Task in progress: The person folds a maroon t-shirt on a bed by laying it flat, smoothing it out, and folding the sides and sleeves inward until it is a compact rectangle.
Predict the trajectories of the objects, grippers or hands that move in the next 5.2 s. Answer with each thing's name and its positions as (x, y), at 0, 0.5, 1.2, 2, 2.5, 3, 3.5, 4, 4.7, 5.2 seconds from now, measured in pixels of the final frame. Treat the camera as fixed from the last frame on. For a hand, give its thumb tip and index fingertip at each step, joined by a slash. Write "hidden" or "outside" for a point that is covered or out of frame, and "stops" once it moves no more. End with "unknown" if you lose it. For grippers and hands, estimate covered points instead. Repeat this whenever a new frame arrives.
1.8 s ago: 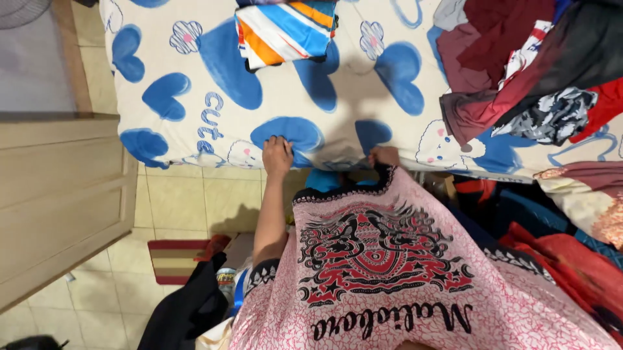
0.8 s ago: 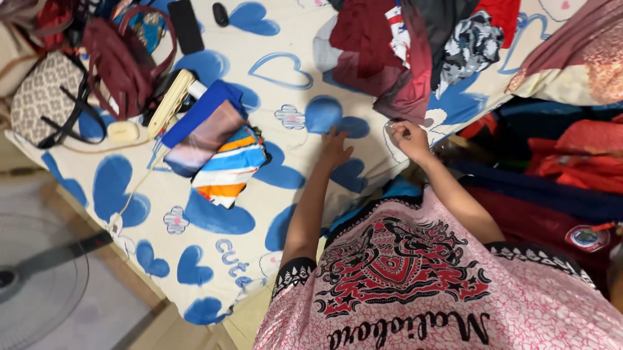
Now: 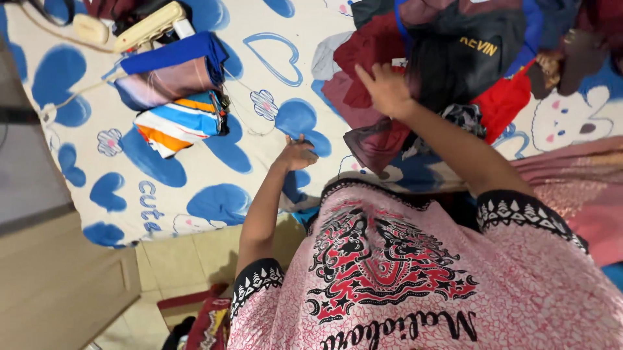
maroon printed t-shirt: (368, 56) (370, 62) (374, 93) (358, 110) (365, 107) (369, 106) (341, 119) (323, 157) (343, 123) (346, 99)
left hand: (315, 161)/(313, 149) (318, 159)/(315, 148) (321, 144)/(315, 131) (330, 156)/(331, 126) (339, 170)/(339, 140) (323, 163)/(332, 152) (272, 179)/(274, 163) (302, 151)/(305, 132) (337, 178)/(327, 161) (313, 144)/(310, 125)
right hand: (374, 92)/(358, 67) (373, 80)/(373, 70) (370, 138)/(381, 125) (340, 158)/(343, 151) (349, 158)/(350, 153) (355, 160)/(364, 150) (394, 143)/(388, 114) (336, 172)/(333, 160) (358, 147)/(355, 132) (376, 133)/(380, 117)

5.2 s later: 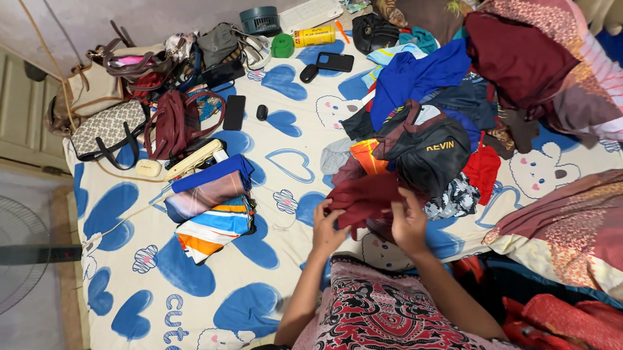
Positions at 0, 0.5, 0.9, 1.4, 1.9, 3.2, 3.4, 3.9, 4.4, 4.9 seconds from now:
maroon printed t-shirt: (366, 199) (352, 220) (359, 207) (353, 207) (366, 192) (357, 218) (349, 215) (344, 211) (361, 227) (355, 235)
left hand: (348, 228)/(344, 212) (341, 212)/(342, 209) (348, 211)/(340, 200) (290, 197)/(283, 195) (273, 190)/(273, 185) (333, 221)/(333, 208) (311, 219)/(303, 211) (304, 214)/(286, 200) (342, 226)/(341, 224) (310, 244)/(294, 240)
right hand: (394, 200)/(393, 190) (350, 250)/(354, 213) (371, 226)/(374, 210) (437, 185)/(433, 176) (466, 151)/(459, 152) (386, 223)/(383, 208) (403, 204)/(396, 194) (400, 186)/(381, 180) (387, 236)/(382, 212) (413, 213)/(405, 204)

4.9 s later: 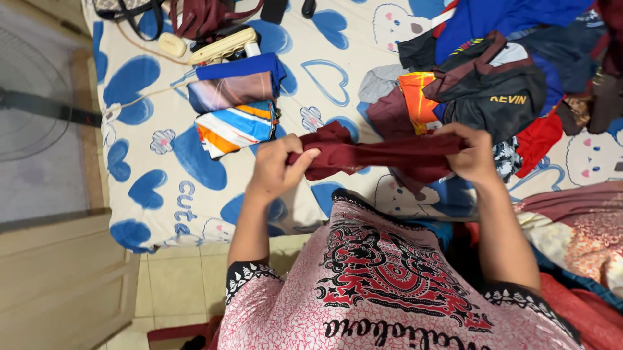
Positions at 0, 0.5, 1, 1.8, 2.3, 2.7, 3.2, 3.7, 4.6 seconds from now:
maroon printed t-shirt: (365, 156) (376, 138) (388, 161) (342, 115) (340, 94) (339, 98) (334, 100) (332, 106) (334, 122)
left hand: (316, 154)/(299, 146) (262, 170)/(251, 174) (232, 196)/(219, 190) (256, 64)/(255, 64) (282, 41)/(271, 29) (314, 132)/(311, 132) (302, 167)/(264, 161) (300, 170)/(284, 169) (289, 182)/(287, 175)
right hand: (436, 146)/(431, 134) (506, 122)/(492, 92) (569, 120)/(561, 118) (430, 59)/(425, 56) (414, 35)/(422, 14) (392, 130)/(395, 134) (391, 159)/(407, 150) (383, 174)/(384, 166) (395, 163)/(412, 150)

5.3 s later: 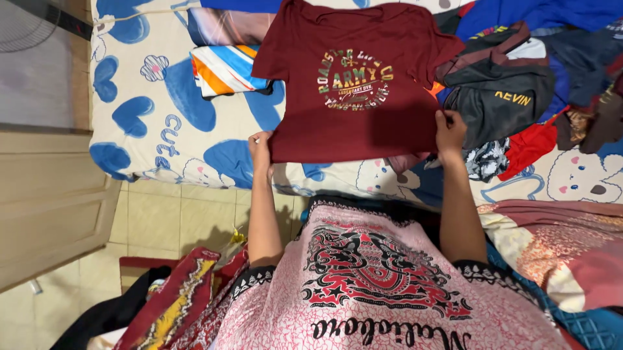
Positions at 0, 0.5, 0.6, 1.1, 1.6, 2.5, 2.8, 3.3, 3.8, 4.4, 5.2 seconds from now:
maroon printed t-shirt: (354, 86) (348, 89) (346, 90) (347, 91) (349, 87) (350, 84) (352, 95) (349, 98) (346, 105) (354, 112) (354, 112)
left hand: (264, 133)/(263, 134) (295, 165)/(286, 166) (285, 152)/(280, 152) (288, 165)/(284, 160) (264, 154)/(268, 154) (270, 161)/(271, 149) (252, 150)/(254, 145) (248, 148)/(260, 144) (266, 175)/(260, 176) (293, 189)/(290, 182) (425, 261)/(437, 254)
right hand: (438, 115)/(442, 115) (401, 172)/(414, 172) (409, 157)/(415, 160) (388, 165)/(400, 168) (402, 156)/(405, 156) (445, 126)/(439, 126) (456, 116)/(447, 118) (447, 114)/(439, 116) (427, 166)/(430, 157) (426, 183)/(434, 186) (427, 173)/(432, 178)

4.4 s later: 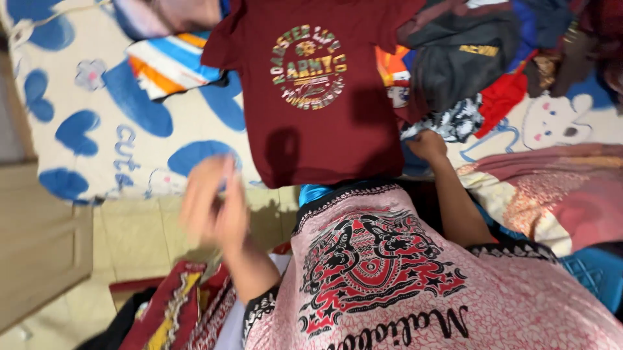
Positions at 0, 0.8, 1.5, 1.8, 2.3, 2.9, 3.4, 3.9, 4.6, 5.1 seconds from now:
maroon printed t-shirt: (313, 83) (313, 83) (327, 64) (319, 66) (301, 51) (302, 55) (298, 49) (302, 65) (298, 50) (285, 39)
left hand: (254, 183)/(248, 177) (403, 256)/(415, 251) (332, 85)/(329, 72) (229, 40)/(205, 24) (157, 19)/(161, 25) outside outside (199, 64)/(193, 77) (234, 75)/(215, 71) (174, 47)/(170, 41)
right hand: (407, 144)/(415, 145) (407, 133)/(412, 138) (422, 33)/(431, 33) (408, 18)/(424, 15) outside outside outside (303, 56)/(301, 47) (239, 53)/(222, 33) (188, 30)/(186, 27)

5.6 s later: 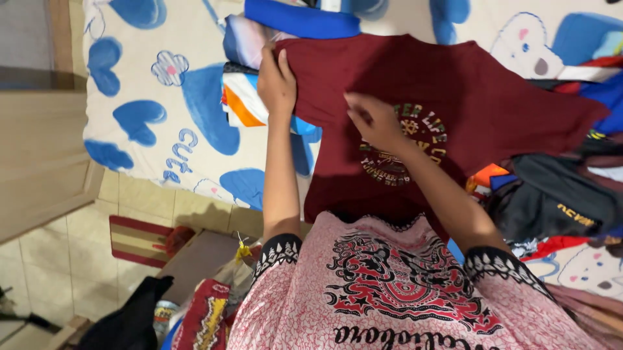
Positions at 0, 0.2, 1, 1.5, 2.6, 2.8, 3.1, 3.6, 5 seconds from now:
maroon printed t-shirt: (404, 131) (414, 146) (413, 162) (412, 186) (419, 168) (426, 173) (434, 160) (424, 146) (414, 144)
left hand: (281, 51)/(274, 41) (310, 94)/(295, 84) (334, 225)/(321, 219) (324, 232)/(318, 230) (329, 206)/(323, 204) (357, 206)/(349, 195) (415, 186)/(418, 166) (430, 192)/(438, 151) (428, 192)/(435, 155)
right hand: (351, 113)/(347, 95) (411, 165)/(409, 156) (448, 253)/(458, 247) (476, 265)/(486, 259) (484, 214)/(490, 215) (490, 214)/(502, 212) (538, 174)/(549, 172) (567, 135)/(584, 139) (456, 137)/(462, 123)

